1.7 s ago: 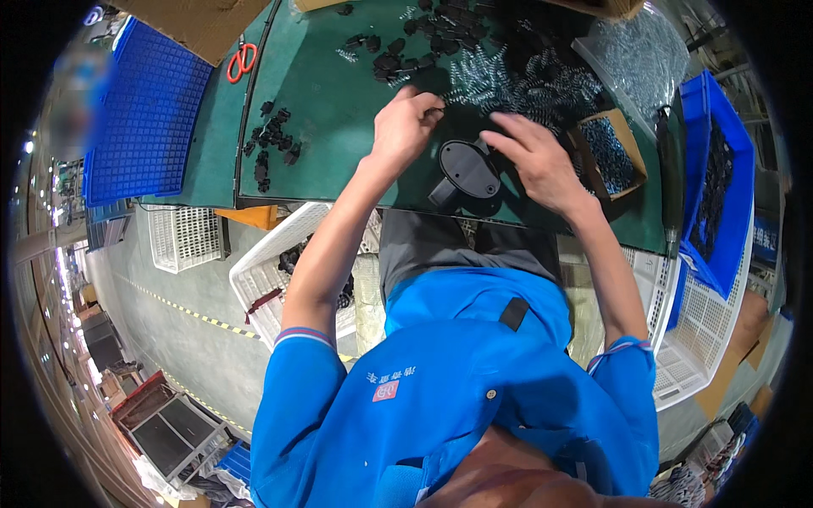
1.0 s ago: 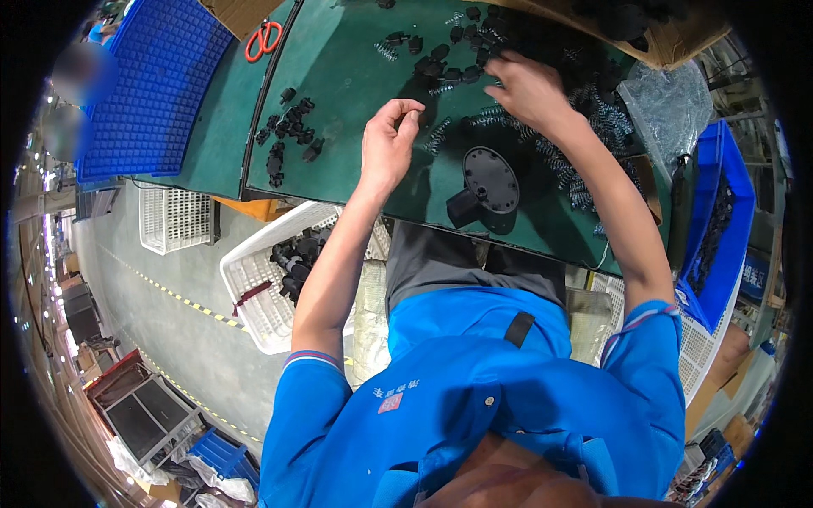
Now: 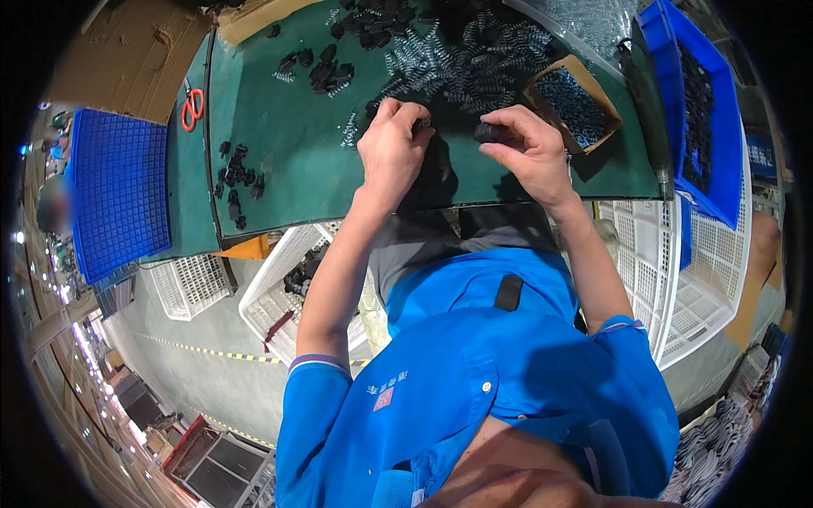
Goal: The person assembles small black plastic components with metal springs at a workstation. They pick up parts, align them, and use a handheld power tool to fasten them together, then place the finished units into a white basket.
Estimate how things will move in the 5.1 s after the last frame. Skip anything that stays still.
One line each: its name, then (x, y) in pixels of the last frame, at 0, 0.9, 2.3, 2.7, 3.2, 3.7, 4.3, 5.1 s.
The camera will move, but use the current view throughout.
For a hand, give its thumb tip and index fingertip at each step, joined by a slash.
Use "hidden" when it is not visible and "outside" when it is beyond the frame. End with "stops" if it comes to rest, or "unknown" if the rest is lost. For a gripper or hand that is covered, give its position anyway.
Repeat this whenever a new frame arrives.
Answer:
black oval plastic housing: (429, 168) (436, 179) (452, 180) (461, 215) (446, 232) (455, 219) (452, 196) (449, 179)
dark green electric screwdriver: (649, 114) (649, 114) (649, 114) (649, 114) (649, 114) (649, 114) (649, 114) (641, 79)
small black plastic cap: (490, 132) (446, 132) (464, 136) (457, 157) (447, 179) (456, 181) (453, 163) (461, 159)
left hand: (432, 136)/(423, 120) (441, 141)/(430, 131) (411, 153)/(443, 156) (433, 177)/(456, 160) (429, 189)/(446, 170) (453, 203)/(448, 168) (449, 181)/(445, 155) (454, 177)/(452, 152)
right hand: (485, 149)/(487, 122) (455, 141)/(441, 120) (460, 145)/(472, 136) (455, 164)/(471, 155) (451, 195)/(463, 181) (472, 187)/(460, 171) (472, 167)/(463, 156) (633, 110)/(652, 98)

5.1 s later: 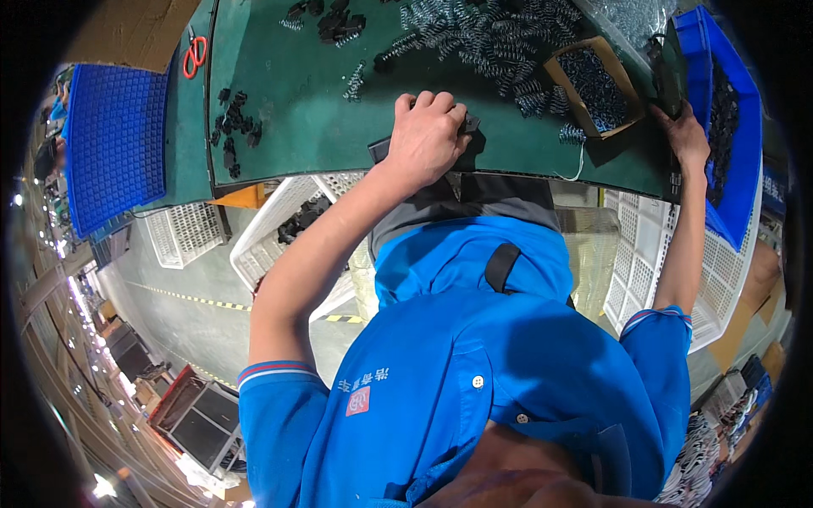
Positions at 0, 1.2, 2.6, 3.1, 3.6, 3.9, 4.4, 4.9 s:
black oval plastic housing: (455, 142) (395, 148) (397, 151) (395, 150) (394, 153) (391, 153) (396, 149) (398, 149)
dark green electric screwdriver: (669, 79) (578, 57) (575, 62) (571, 51) (581, 59) (587, 62) (596, 74) (582, 74)
right hand: (656, 107)/(678, 100) (545, 54)/(540, 6) (511, 61)/(527, 6) (516, 46)/(528, 3) (578, 32)/(577, 24) (588, 36)/(584, 25) (560, 64)/(568, 20) (509, 71)/(524, 20)

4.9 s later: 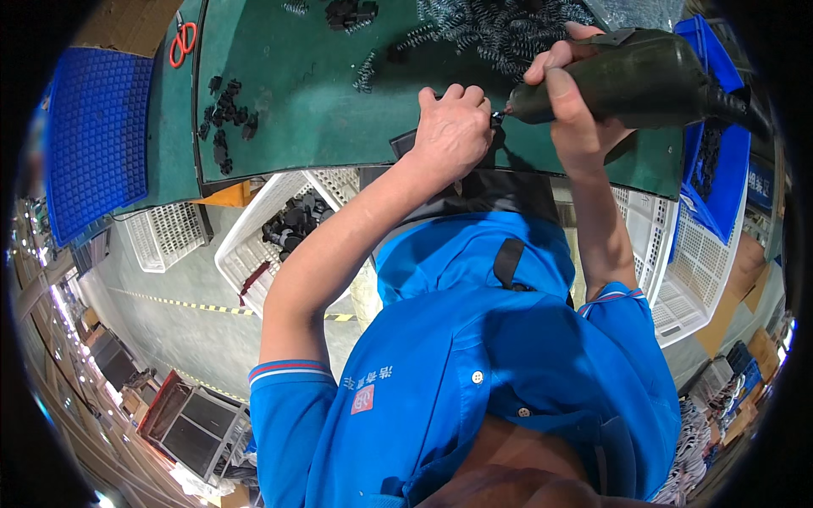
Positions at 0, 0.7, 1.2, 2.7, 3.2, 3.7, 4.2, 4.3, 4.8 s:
black oval plastic housing: (405, 144) (409, 145) (283, 204) hidden hidden hidden hidden hidden hidden
black oval plastic housing: hidden hidden hidden hidden hidden hidden outside outside (472, 107)
dark green electric screwdriver: (616, 84) (696, 131) (672, 135) (679, 142) stops
small black plastic cap: hidden hidden hidden (344, 7) (441, 71) hidden hidden hidden hidden
left hand: (485, 132)/(478, 117) (482, 133)/(478, 114) (290, 212)/(273, 198) (352, 15)/(348, 0) (440, 79)/(442, 53) outside outside outside (440, 139)/(447, 165)
right hand: (548, 74)/(567, 26) (646, 117)/(644, 50) (661, 95)/(665, 81) (662, 229)/(660, 227) (662, 228)/(661, 225) (687, 236)/(692, 234) (663, 168)/(665, 157) (658, 149)/(658, 137) outside

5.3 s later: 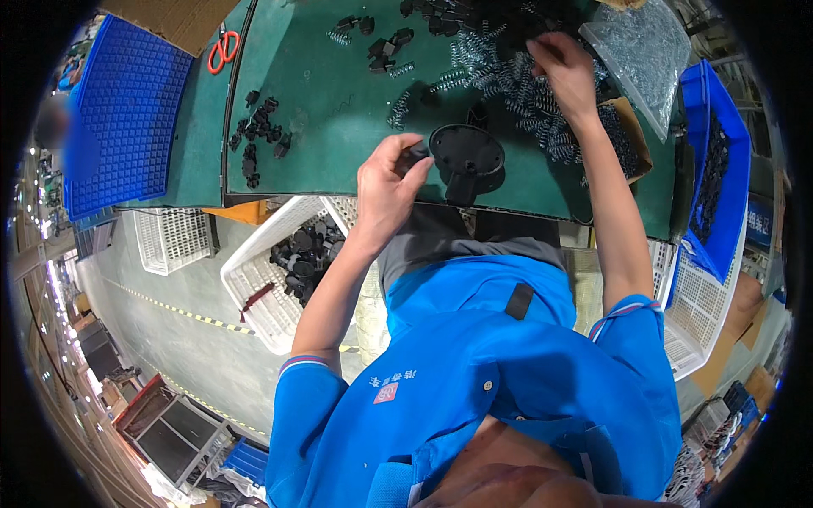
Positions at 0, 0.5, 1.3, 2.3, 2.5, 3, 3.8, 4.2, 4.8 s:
black oval plastic housing: (466, 154) (466, 154) (466, 154) (466, 154) (477, 147) (477, 138) (542, 226) (531, 201) (454, 174)
small black plastic cap: (415, 154) (462, 103) (469, 77) (510, 84) (498, 102) (496, 108) (508, 169) stops
metal coil spring: hidden (509, 91) (481, 104) (479, 111) (477, 111) hidden hidden hidden hidden
left hand: (426, 164)/(417, 140) (472, 106)/(462, 86) (474, 92)/(473, 67) (470, 123)/(444, 78) (478, 132)/(454, 104) (444, 105)/(461, 112) (482, 173)/(496, 171) (499, 176)/(510, 147) (499, 182)/(502, 159)
right hand: (530, 45)/(530, 44) (528, 82)/(530, 80) (486, 112)/(488, 105) (512, 96)/(512, 81) (500, 109)/(499, 96) (492, 119)/(500, 106) (509, 179)/(516, 166) (516, 172)/(515, 172) (525, 189)/(529, 160)

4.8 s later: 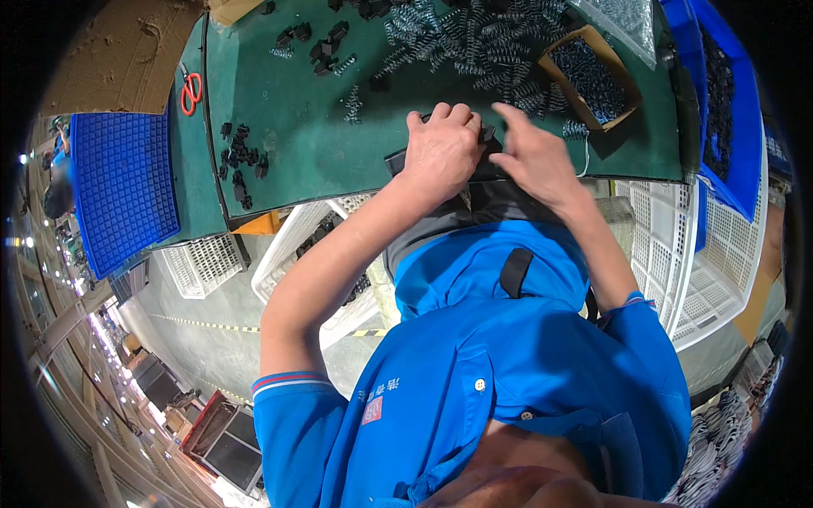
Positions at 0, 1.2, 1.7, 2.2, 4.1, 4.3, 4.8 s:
black oval plastic housing: hidden hidden hidden hidden outside outside (455, 150)
dark green electric screwdriver: (686, 121) (715, 112) (585, 54) (578, 62) (679, 112) stops
left hand: (474, 150)/(472, 125) (487, 143)/(479, 126) (489, 144)/(481, 126) (488, 143)/(481, 126) outside (368, 3)/outside (415, 116)/(404, 94)
right hand: (502, 152)/(499, 121) (726, 102)/(699, 54) (542, 57)/(544, 5) (521, 72)/(528, 23) (679, 141)/(679, 143) (683, 208)/(681, 214) (666, 200)/(665, 211)

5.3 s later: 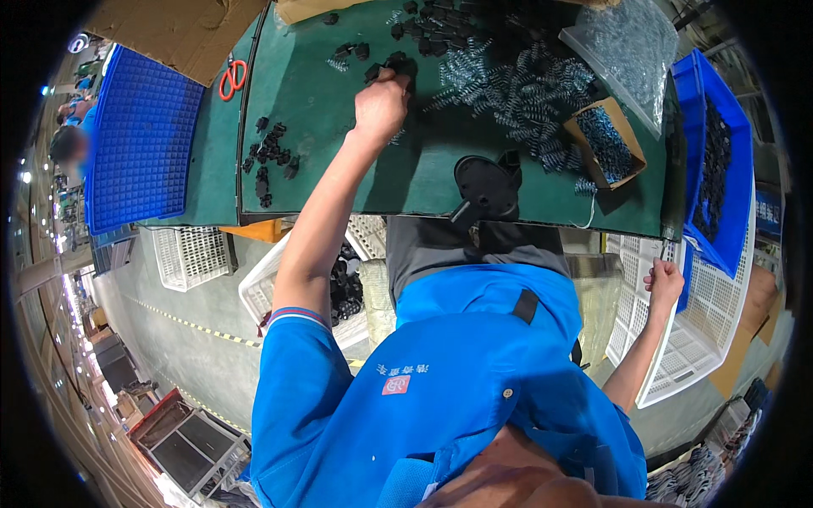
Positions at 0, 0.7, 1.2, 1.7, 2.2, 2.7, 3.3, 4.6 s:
metal coil spring: hidden (456, 140) (473, 144) (481, 151) (500, 157) (496, 138) (504, 133) hidden
left hand: (404, 97)/(403, 83) (450, 124)/(451, 121) (468, 137)/(478, 124) (482, 145)/(481, 137) (500, 156)/(493, 144) (493, 133)/(485, 129) (490, 134)/(472, 142) (510, 164)/(508, 145)
right hand: (657, 258)/(655, 266) (659, 259)/(656, 264) (653, 259)/(650, 266) (658, 254)/(653, 258) (652, 202)/(654, 185) (499, 151)/(499, 152) (507, 141)/(510, 150) (546, 162)/(545, 133)

